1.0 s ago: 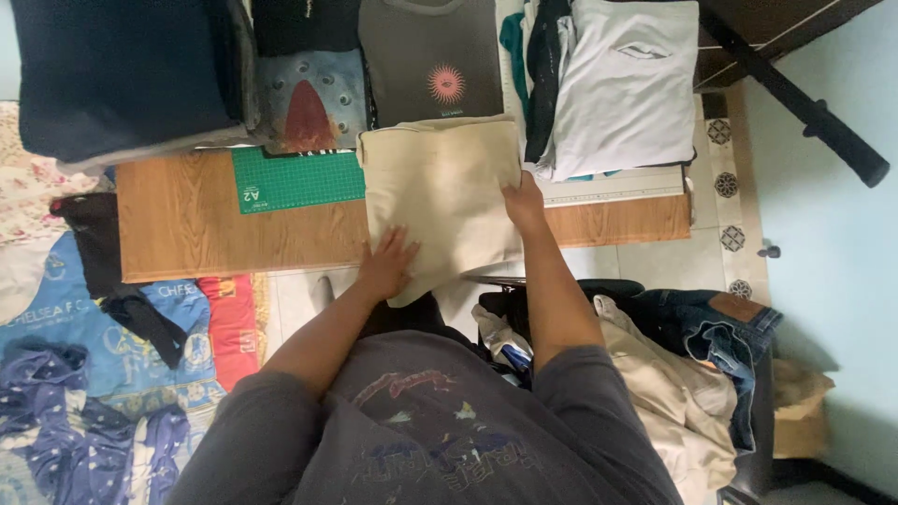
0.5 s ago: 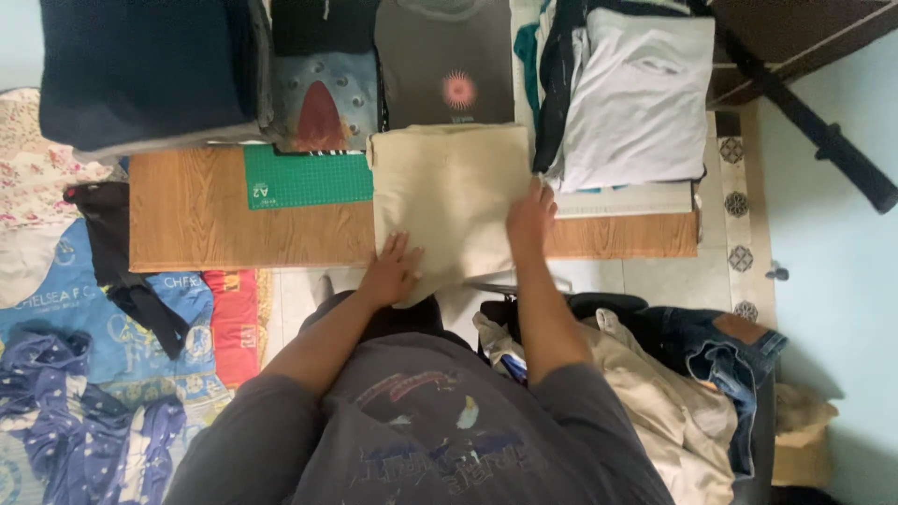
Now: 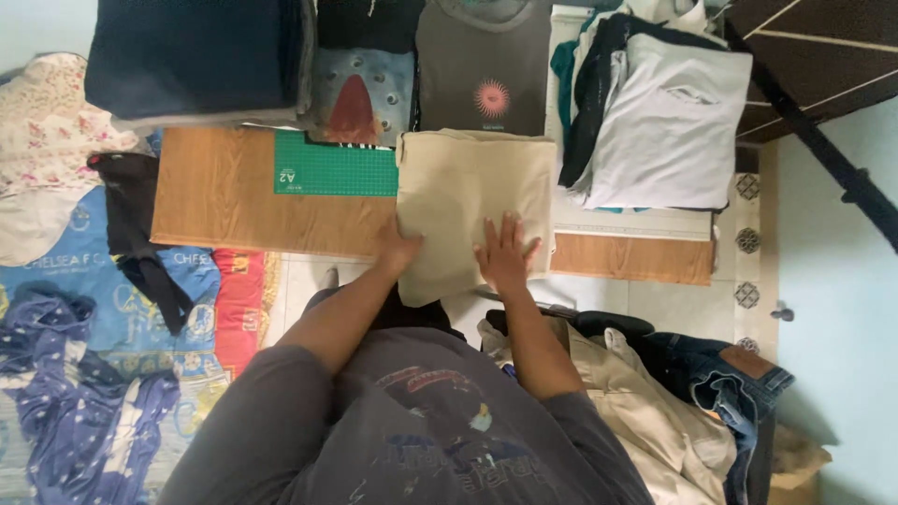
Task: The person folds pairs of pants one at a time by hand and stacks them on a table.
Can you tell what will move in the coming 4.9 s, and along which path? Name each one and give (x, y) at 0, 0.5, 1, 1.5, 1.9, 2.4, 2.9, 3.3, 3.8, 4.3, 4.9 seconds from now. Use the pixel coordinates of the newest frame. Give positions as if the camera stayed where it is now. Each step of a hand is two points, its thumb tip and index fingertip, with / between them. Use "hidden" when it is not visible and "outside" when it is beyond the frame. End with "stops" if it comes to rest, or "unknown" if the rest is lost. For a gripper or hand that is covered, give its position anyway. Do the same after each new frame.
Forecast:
folded beige pants: (471, 210) (472, 190) (408, 244) (370, 276) (350, 267) outside outside outside (177, 8) (171, 5) (185, 19)
left hand: (422, 236)/(400, 208) (452, 221)/(450, 177) (413, 296)/(420, 282) (356, 335)/(370, 328) (238, 285)/(242, 279) outside (120, 91)/(113, 68) (59, 63)/(53, 39) (99, 124)/(95, 98) (84, 109)/(79, 87) (85, 98)/(114, 105)
right hand: (477, 246)/(490, 219) (476, 241)/(506, 217) (499, 247)/(468, 230) (482, 233)/(460, 260) (415, 260)/(411, 243) outside (283, 15)/(317, 11) (250, 12)/outside (262, 58)/(287, 51) (263, 58)/(282, 55) (265, 51)/(297, 34)

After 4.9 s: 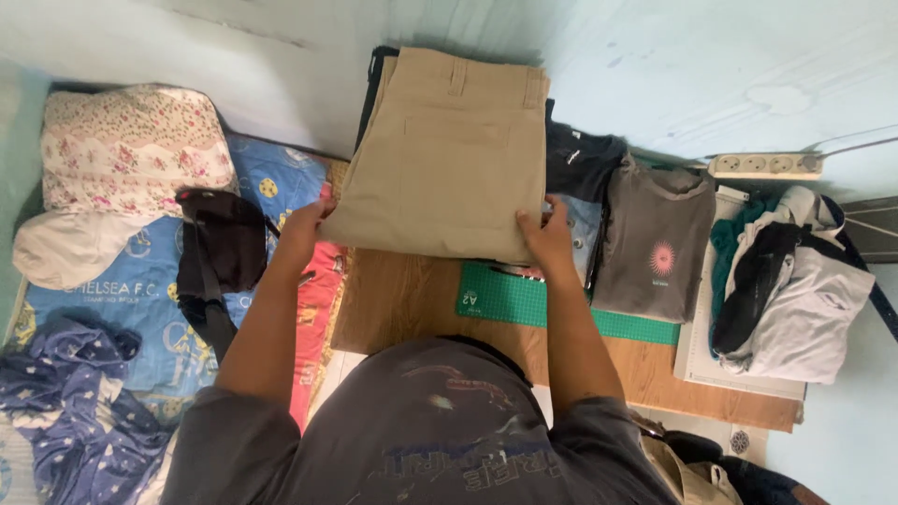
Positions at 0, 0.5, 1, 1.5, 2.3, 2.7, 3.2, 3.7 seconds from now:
left hand: (321, 208)/(335, 210) (340, 195)/(333, 191) (415, 209)/(408, 183) (428, 155)/(425, 121) (443, 125)/(435, 86) (417, 140)/(418, 101) (397, 237)/(391, 200) (355, 250)/(333, 200)
right hand: (522, 214)/(546, 199) (533, 163)/(540, 162) (470, 206)/(479, 177) (456, 158)/(472, 119) (463, 125)/(482, 87) (491, 115)/(517, 82) (476, 229)/(497, 196) (478, 269)/(507, 233)

